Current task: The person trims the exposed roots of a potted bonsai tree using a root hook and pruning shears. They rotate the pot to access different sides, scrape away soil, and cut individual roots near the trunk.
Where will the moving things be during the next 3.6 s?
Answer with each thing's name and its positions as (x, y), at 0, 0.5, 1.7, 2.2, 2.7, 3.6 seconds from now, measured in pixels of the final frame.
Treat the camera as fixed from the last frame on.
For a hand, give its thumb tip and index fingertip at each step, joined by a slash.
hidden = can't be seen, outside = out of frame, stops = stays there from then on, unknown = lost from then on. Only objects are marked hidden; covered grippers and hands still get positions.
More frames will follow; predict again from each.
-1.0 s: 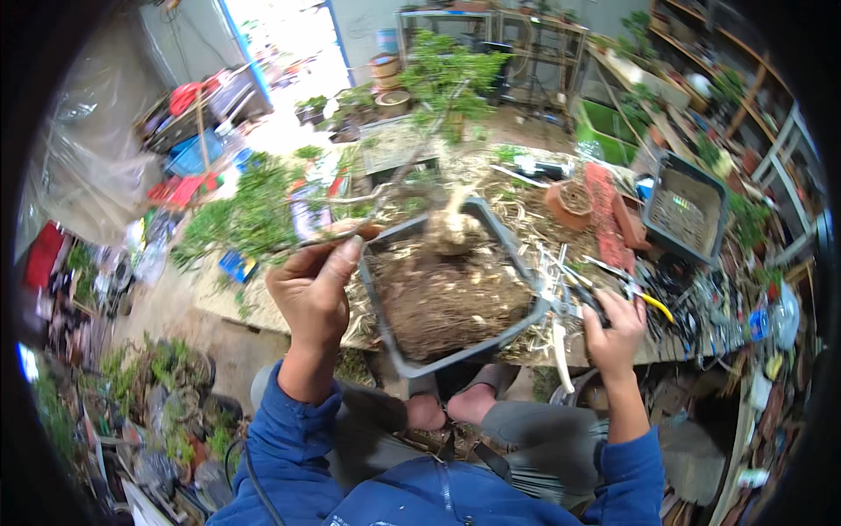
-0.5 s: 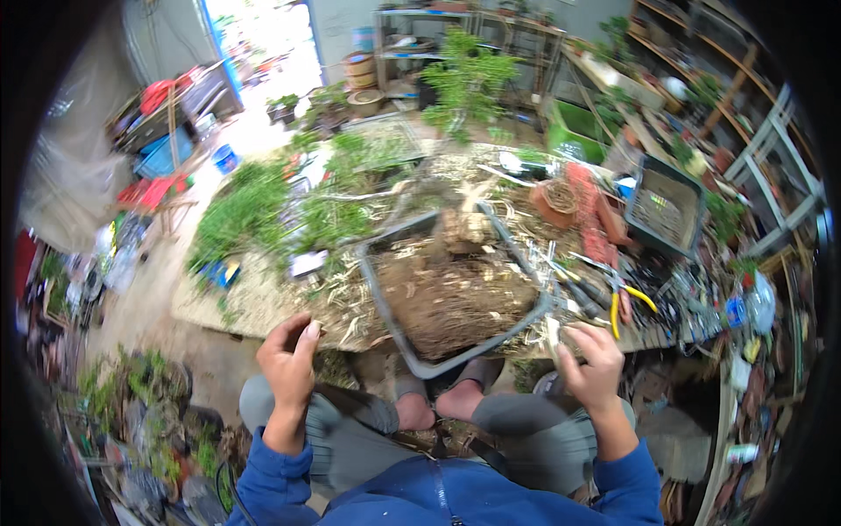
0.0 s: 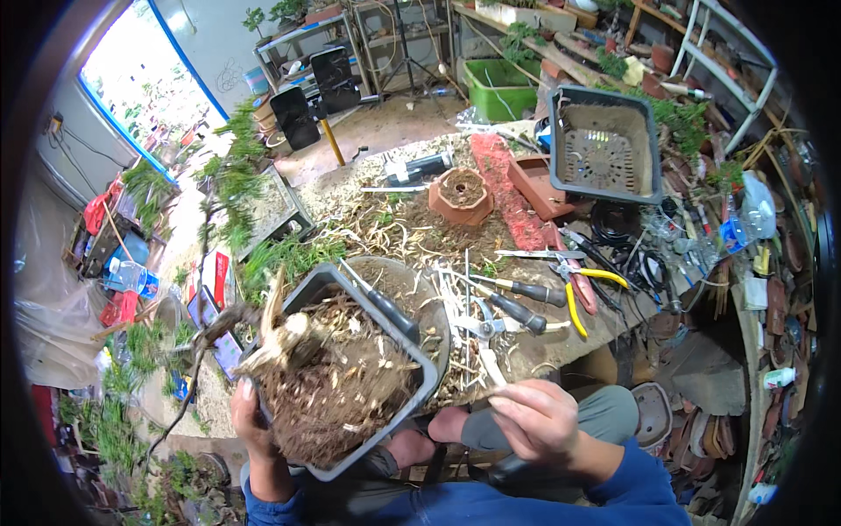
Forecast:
bonsai tree in gray square pot: (335, 371) (319, 384) (385, 349) (394, 355) (389, 363) (387, 366)
black-handled tool with curved steel tip: (384, 305) (384, 305) (415, 450) (383, 423) (346, 479) (353, 457)
left hand: (253, 388)/(262, 364) (241, 377)/(265, 349) (336, 352)/(325, 298) (345, 346)/(327, 298) stops
right hand: (503, 415)/(498, 401) (513, 409)/(511, 394) outside/(433, 388) (406, 404)/(404, 352) (369, 477)/(371, 461) (368, 456)/(361, 456)

